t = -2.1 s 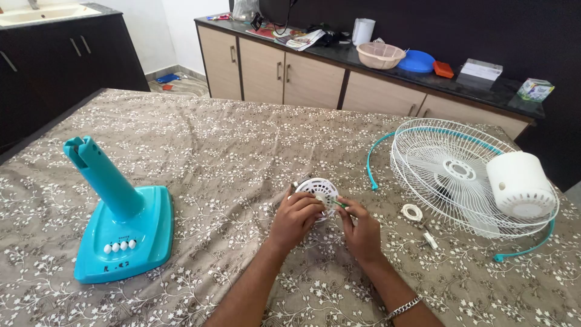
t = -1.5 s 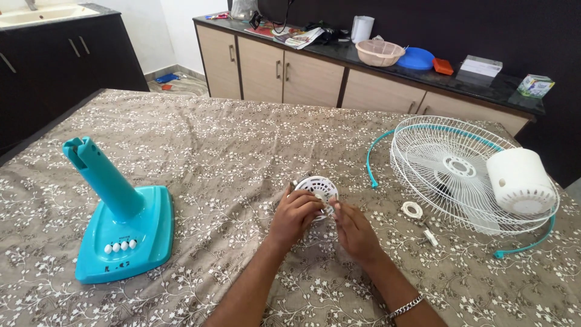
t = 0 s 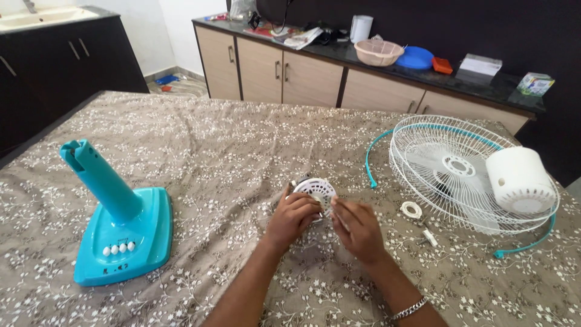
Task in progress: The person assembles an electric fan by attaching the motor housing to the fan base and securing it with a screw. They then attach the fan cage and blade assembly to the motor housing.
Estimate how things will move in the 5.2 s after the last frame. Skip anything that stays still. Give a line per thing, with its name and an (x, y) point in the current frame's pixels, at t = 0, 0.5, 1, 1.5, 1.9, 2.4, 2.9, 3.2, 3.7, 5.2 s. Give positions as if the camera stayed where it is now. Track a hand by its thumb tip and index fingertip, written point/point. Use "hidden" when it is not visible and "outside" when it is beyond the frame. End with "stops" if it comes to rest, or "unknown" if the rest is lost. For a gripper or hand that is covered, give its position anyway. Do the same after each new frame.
green-handled screwdriver: (333, 208) (330, 208) (330, 218) (330, 202) (330, 201) (327, 197) (326, 201) (336, 208) (348, 206) (347, 213)
left hand: (319, 215)/(319, 210) (317, 216)/(319, 212) (318, 213)/(318, 209) (319, 217)/(321, 212) (314, 209)/(315, 205) (311, 208)/(310, 202) (312, 209)/(312, 205) (314, 211)/(314, 207) (313, 209)/(313, 203) (311, 221)/(298, 174)

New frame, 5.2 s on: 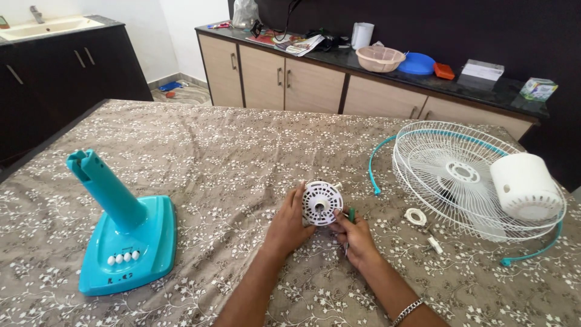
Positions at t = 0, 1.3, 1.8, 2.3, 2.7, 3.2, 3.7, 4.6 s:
fan motor with white perforated round cover: (321, 203) (312, 193) (323, 204) stops
green-handled screwdriver: (350, 220) (376, 219) (378, 215) (373, 219) (367, 210) (342, 193) (331, 190) (336, 185)
left hand: (314, 228)/(300, 181) (312, 218)/(287, 183) (314, 227)/(307, 189) (312, 229)/(308, 193) (311, 230)/(308, 192) (312, 230)/(306, 191) (312, 229)/(306, 192) (314, 229)/(300, 191)
right hand: (337, 213)/(336, 211) (367, 220)/(371, 212) (373, 215)/(369, 208) (362, 219)/(359, 210) (348, 210)/(349, 207) (327, 199)/(328, 198) (321, 193)/(324, 192) (322, 192)/(328, 194)

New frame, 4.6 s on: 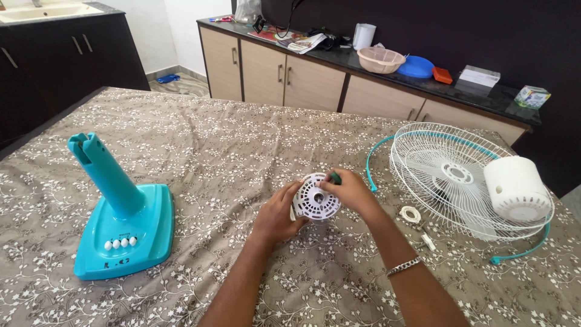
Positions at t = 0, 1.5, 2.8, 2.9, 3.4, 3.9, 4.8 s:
green-handled screwdriver: (334, 179) (339, 188) (336, 188) (332, 187) (324, 186) hidden hidden
right hand: (320, 185)/(325, 187) (330, 189)/(331, 184) (327, 190)/(332, 183) (324, 191)/(328, 179) (324, 196)/(318, 182) (321, 198)/(313, 185) (322, 197)/(316, 187)

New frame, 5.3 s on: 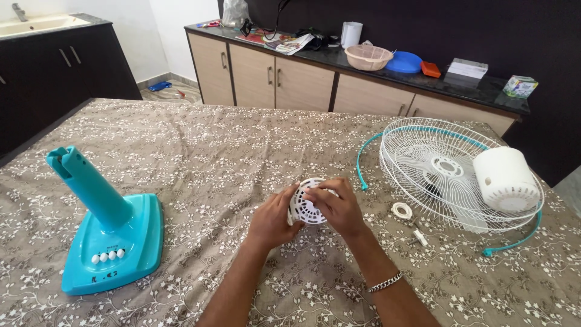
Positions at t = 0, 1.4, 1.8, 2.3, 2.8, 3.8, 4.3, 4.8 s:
right hand: (309, 199)/(309, 190) (303, 205)/(295, 196) (307, 202)/(303, 193) (308, 201)/(301, 191) (309, 199)/(307, 189) (310, 197)/(306, 187) (306, 200)/(307, 193) (312, 197)/(310, 191)

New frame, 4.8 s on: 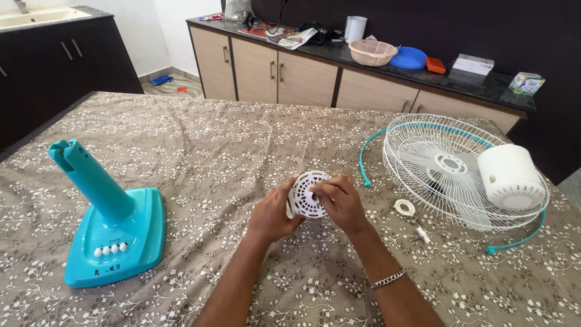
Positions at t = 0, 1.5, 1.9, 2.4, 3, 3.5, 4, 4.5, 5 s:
green-handled screwdriver: hidden hidden hidden (335, 173) (361, 200) (355, 202) (353, 192) (347, 213) (347, 213)
right hand: (315, 193)/(313, 187) (318, 191)/(310, 173) (310, 192)/(311, 183) (323, 176)/(329, 168) (351, 210)/(356, 209) (350, 209)/(355, 212) (347, 196)/(349, 188) (346, 200)/(347, 198) (320, 193)/(316, 185)

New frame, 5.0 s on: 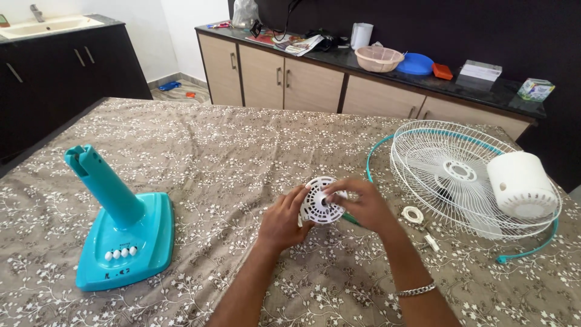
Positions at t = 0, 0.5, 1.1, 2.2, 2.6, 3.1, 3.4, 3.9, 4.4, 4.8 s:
right hand: (330, 200)/(326, 192) (310, 211)/(311, 204) (315, 211)/(315, 206) (318, 217)/(319, 211) (317, 218)/(320, 210) (319, 216)/(321, 206) (319, 216)/(320, 207) (315, 214)/(319, 207) (349, 202)/(351, 186) (360, 222)/(358, 214)

